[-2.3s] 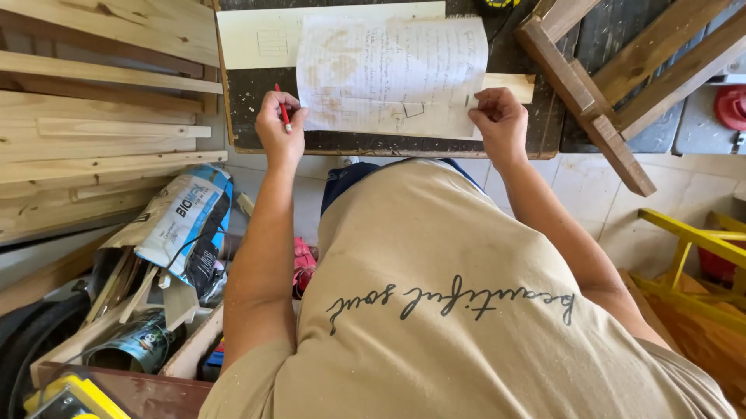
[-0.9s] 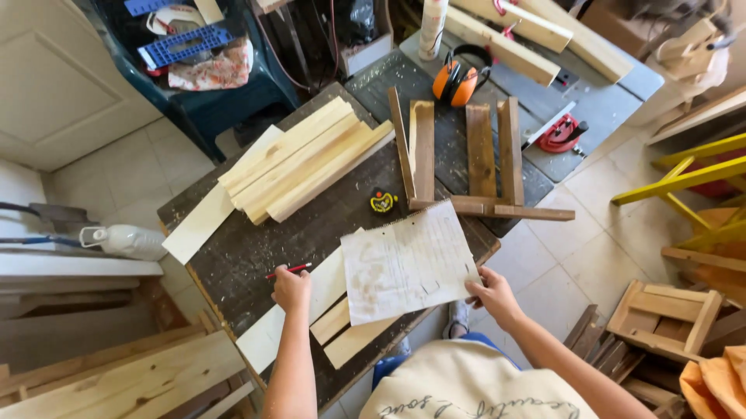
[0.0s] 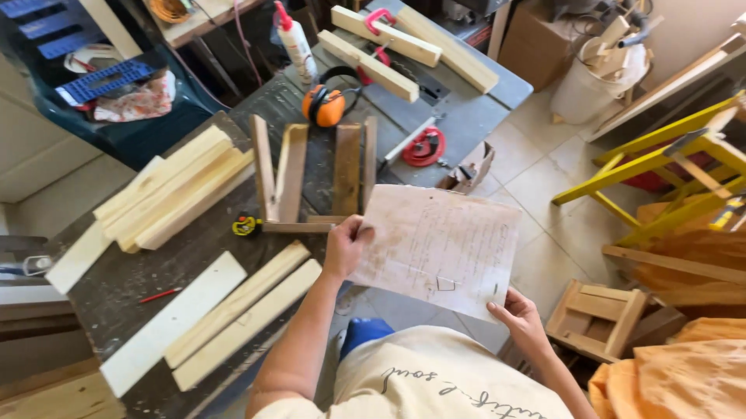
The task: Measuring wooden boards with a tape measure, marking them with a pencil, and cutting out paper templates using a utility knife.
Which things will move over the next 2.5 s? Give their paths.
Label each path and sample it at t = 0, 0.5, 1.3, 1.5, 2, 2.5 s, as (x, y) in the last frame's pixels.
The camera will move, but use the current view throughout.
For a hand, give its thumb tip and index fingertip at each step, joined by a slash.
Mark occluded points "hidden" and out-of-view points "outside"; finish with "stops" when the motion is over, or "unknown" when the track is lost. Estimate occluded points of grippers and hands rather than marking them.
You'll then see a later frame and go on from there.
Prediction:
stained sheet of notebook paper: (434, 250) (542, 202) (707, 76) (717, 43) outside outside
left hand: (371, 230)/(368, 235) (482, 170)/(481, 170) (574, 108)/(563, 110) (601, 106)/(588, 106) (577, 51)/(562, 57) outside
right hand: (489, 305)/(484, 290) (579, 255)/(572, 249) (741, 118)/(736, 123) outside outside outside

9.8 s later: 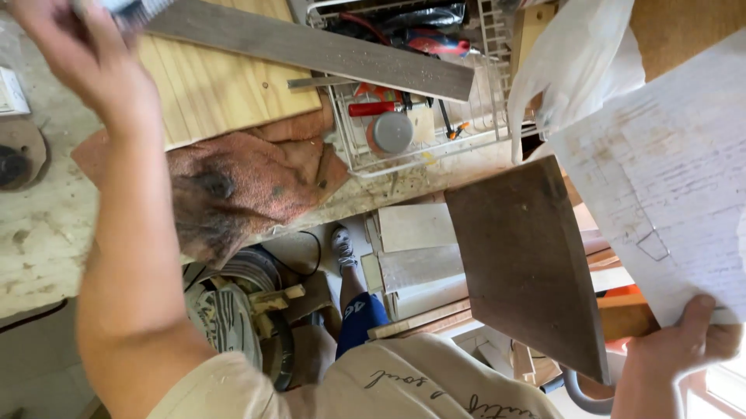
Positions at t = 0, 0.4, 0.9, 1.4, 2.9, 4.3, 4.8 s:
stained sheet of notebook paper: (670, 186) (707, 217) outside outside outside outside outside
silver and black utility knife: hidden (311, 249) outside outside hidden outside outside
right hand: (698, 298)/(706, 290) (731, 324)/(743, 311) (721, 401)/(731, 393) outside outside outside outside

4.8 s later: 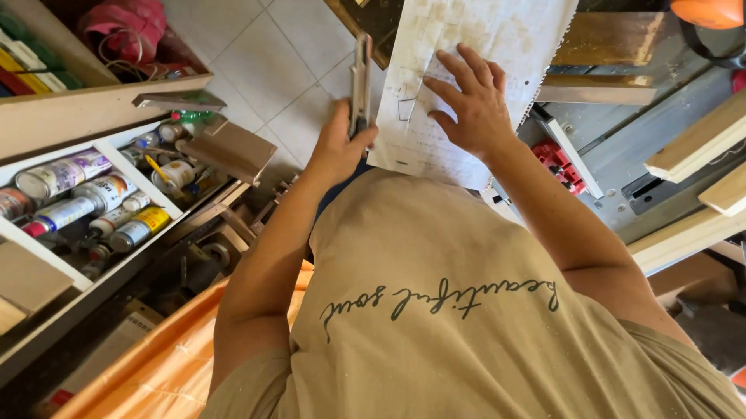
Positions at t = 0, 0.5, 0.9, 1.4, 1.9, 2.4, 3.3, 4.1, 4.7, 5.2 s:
stained sheet of notebook paper: (460, 76) (466, 80) (466, 80) (468, 82) (477, 85) (483, 84) (485, 79) stops
silver and black utility knife: (360, 91) (392, 139) (376, 136) (367, 127) (393, 126) (405, 141) (421, 127) (422, 127) (421, 139) (419, 148)
left hand: (373, 128)/(368, 114) (403, 183)/(395, 150) (373, 166)/(374, 163) (366, 151)/(370, 141) (387, 150)/(386, 155) (411, 159)/(398, 175) (425, 143)/(411, 140) (429, 143)/(413, 144) (426, 156)/(410, 152) (424, 166)/(408, 163)
right hand: (430, 112)/(425, 81) (407, 151)/(407, 134) (437, 115)/(439, 102) (535, 67)/(574, 34) (448, 111)/(425, 81) (445, 117)/(418, 66) stops

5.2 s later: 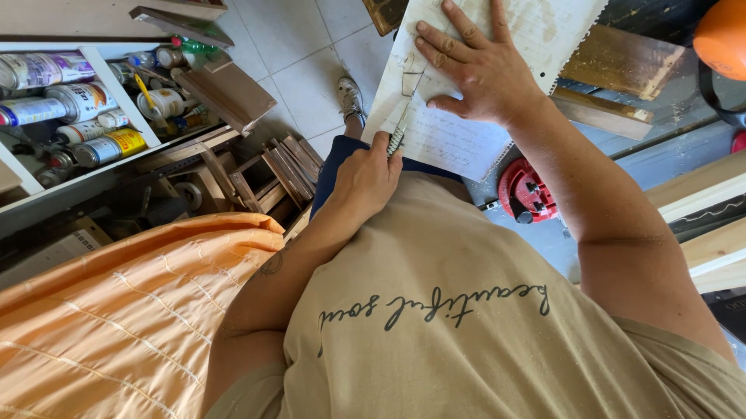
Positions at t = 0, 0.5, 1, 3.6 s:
silver and black utility knife: (399, 133) (396, 141) (393, 150) (403, 123)
left hand: (399, 153)/(385, 146) (396, 160)/(382, 153) (393, 169)/(381, 164) (409, 137)/(392, 135)

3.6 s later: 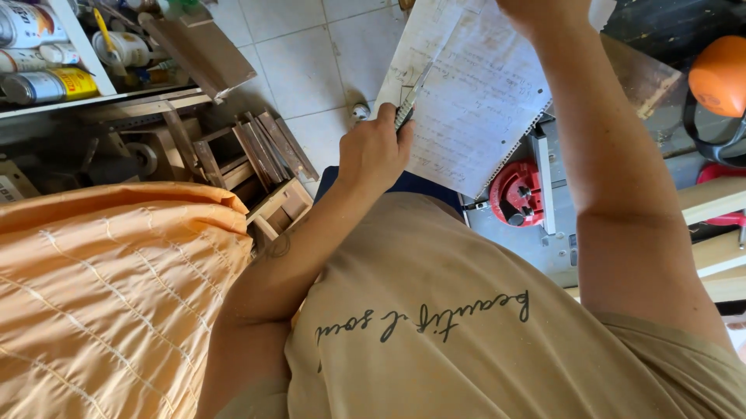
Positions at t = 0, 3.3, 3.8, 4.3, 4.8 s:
silver and black utility knife: (406, 111) (411, 138) (401, 99) (375, 82) (369, 80)
left hand: (410, 125)/(392, 122) (412, 156)/(397, 157) (409, 125)/(386, 120) (399, 113)/(376, 107) (388, 114)/(376, 108)

